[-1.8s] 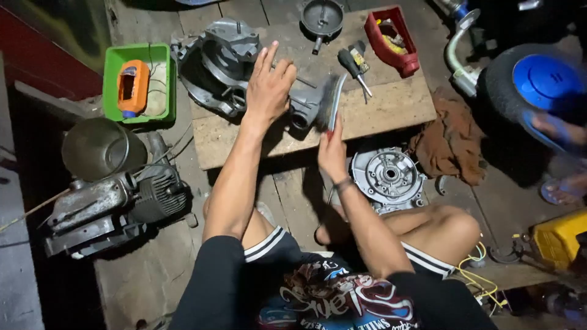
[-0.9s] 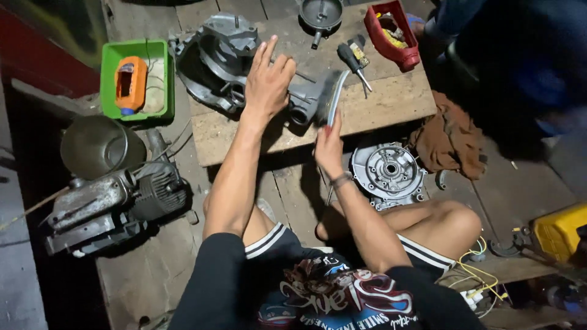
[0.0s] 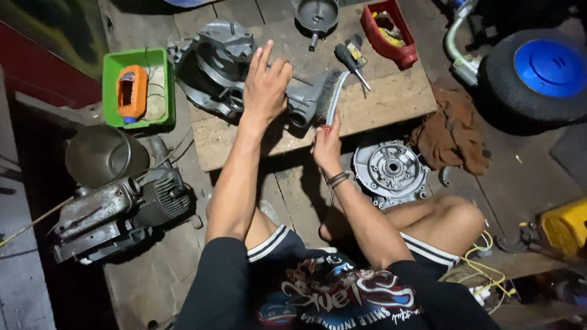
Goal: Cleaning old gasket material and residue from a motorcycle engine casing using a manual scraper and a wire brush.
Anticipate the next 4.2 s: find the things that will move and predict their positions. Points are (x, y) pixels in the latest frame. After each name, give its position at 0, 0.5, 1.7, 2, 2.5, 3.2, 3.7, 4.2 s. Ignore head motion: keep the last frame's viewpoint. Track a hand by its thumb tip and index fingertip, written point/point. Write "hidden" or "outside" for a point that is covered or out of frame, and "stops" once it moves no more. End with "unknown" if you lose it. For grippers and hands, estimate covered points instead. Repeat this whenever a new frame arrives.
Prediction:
red-handled wire brush: (331, 110) (325, 125) (323, 103) (324, 138) (324, 132) (319, 94) (320, 103) (321, 114)
right hand: (322, 131)/(337, 109) (316, 144)/(331, 124) (325, 134)/(331, 106) (328, 168)/(334, 143) (330, 163)/(333, 138) (330, 127)/(326, 97) (330, 135)/(329, 107) (332, 145)/(329, 118)

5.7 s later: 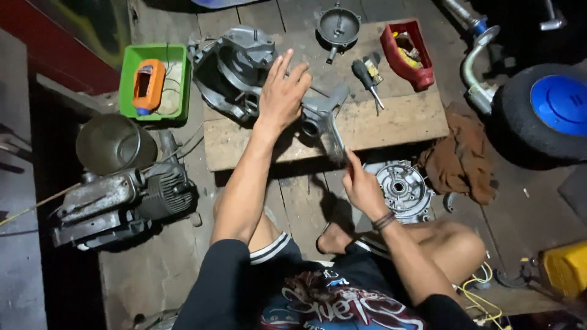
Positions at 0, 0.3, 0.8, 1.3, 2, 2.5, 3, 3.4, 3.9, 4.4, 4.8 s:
red-handled wire brush: (338, 144) (329, 106) (331, 115) (332, 118) (332, 119) (328, 111) (328, 112) (337, 128) (338, 116) (335, 111) (338, 131)
left hand: (299, 85)/(304, 78) (297, 81)/(303, 75) (299, 87)/(307, 75) (299, 82)/(308, 70) (298, 85)/(311, 69) (297, 85)/(311, 69) (295, 88)/(311, 69) (295, 88)/(312, 70) (298, 85)/(312, 68) (302, 83)/(309, 73) (301, 85)/(308, 77)
right hand: (347, 177)/(350, 150) (338, 144)/(339, 114) (341, 149)/(339, 119) (343, 152)/(342, 123) (345, 153)/(343, 126) (343, 144)/(336, 114) (341, 146)/(335, 116) (351, 160)/(346, 131) (348, 146)/(346, 118) (343, 145)/(344, 118) (343, 163)/(348, 135)

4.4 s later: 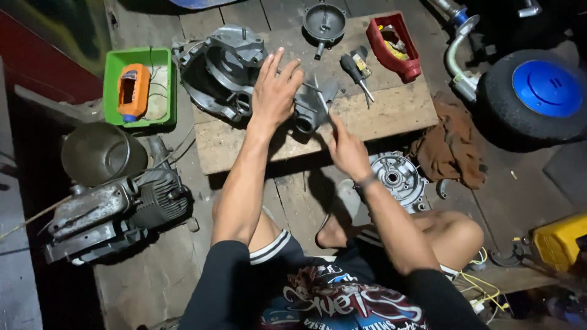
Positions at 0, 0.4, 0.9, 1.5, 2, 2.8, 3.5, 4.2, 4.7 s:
red-handled wire brush: (326, 108) (330, 128) (330, 125) (328, 116) (327, 105) (324, 142) (330, 101) (325, 140) (326, 140)
right hand: (335, 142)/(335, 115) (336, 159)/(340, 132) (338, 159)/(342, 133) (334, 147)/(338, 121) (330, 136)/(337, 108) (326, 173)/(335, 147) (333, 130)/(339, 102) (323, 174)/(335, 147) (323, 172)/(336, 146)

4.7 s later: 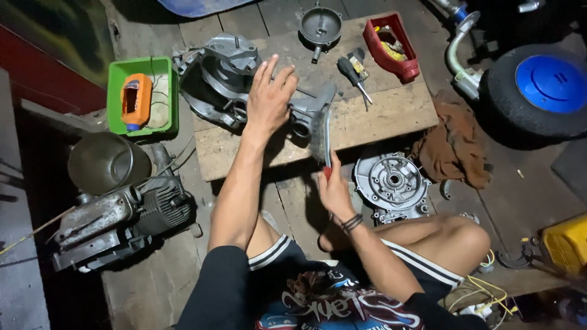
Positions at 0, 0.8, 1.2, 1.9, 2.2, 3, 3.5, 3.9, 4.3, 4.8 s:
red-handled wire brush: (324, 144) (332, 123) (337, 114) (329, 141) (340, 116) (330, 145) (329, 146) (333, 140) (336, 124) (332, 130)
left hand: (285, 90)/(294, 76) (284, 90)/(294, 75) (284, 89)/(294, 75) (288, 99)/(295, 81) stops
right hand: (322, 176)/(333, 150) (326, 152)/(340, 131) (328, 139)/(344, 114) (319, 168)/(336, 143) (327, 141)/(345, 118) (320, 171)/(337, 146) (317, 172)/(334, 147) (323, 165)/(339, 143) (325, 152)/(342, 127) (321, 160)/(337, 136)

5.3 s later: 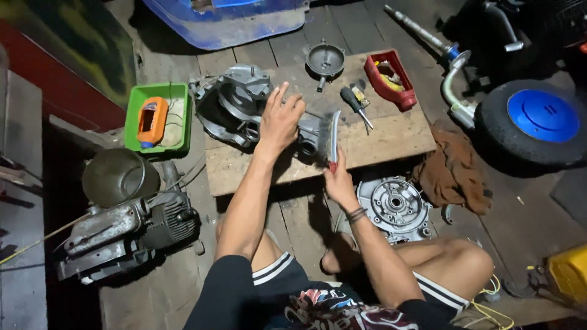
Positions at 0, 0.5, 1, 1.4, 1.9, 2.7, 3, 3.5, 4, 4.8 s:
red-handled wire brush: (333, 145) (336, 126) (331, 139) (331, 142) (330, 144) (333, 139) (340, 124) stops
left hand: (292, 123)/(298, 106) (292, 121)/(298, 104) (293, 121)/(298, 102) (294, 121)/(298, 104) (292, 120)/(298, 104) (293, 117)/(298, 103) (294, 119)/(299, 103) (293, 109)/(300, 100) stops
right hand: (325, 171)/(338, 145) (333, 153)/(342, 127) (328, 167)/(337, 141) (325, 172)/(336, 146) (326, 173)/(336, 148) (325, 163)/(339, 140) (329, 147)/(344, 126) stops

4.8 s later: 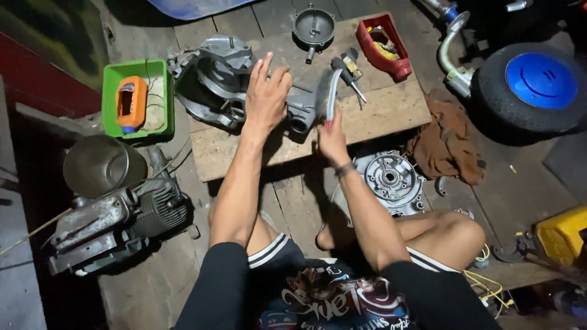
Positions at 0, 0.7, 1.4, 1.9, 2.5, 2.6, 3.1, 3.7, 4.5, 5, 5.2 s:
red-handled wire brush: (330, 103) (350, 91) (377, 59) (361, 50) (372, 49) (371, 49) (367, 53) (365, 55) (345, 65) (347, 43) (347, 43)
grey metal engine casing: (240, 88) (243, 95) (247, 102) (244, 111) (244, 110) (244, 110) (244, 111) (238, 114) (242, 115) (244, 113) (247, 118)
left hand: (279, 88)/(286, 77) (284, 95)/(287, 85) (285, 101)/(294, 89) (286, 119)/(291, 107) (288, 122)/(290, 113) (287, 124)/(291, 113) (290, 150)/(301, 122) (245, 117)/(243, 114) (237, 118)/(232, 108) (244, 117)/(237, 105) (249, 118)/(234, 101)
right hand: (322, 129)/(336, 102) (337, 117)/(356, 97) (382, 85)/(386, 90) (364, 75)/(367, 76) (372, 73)/(373, 73) (372, 73)/(374, 74) (369, 75)/(373, 74) (371, 77)/(377, 73) (366, 85)/(368, 75) (368, 70)/(370, 55) (366, 64)/(372, 56)

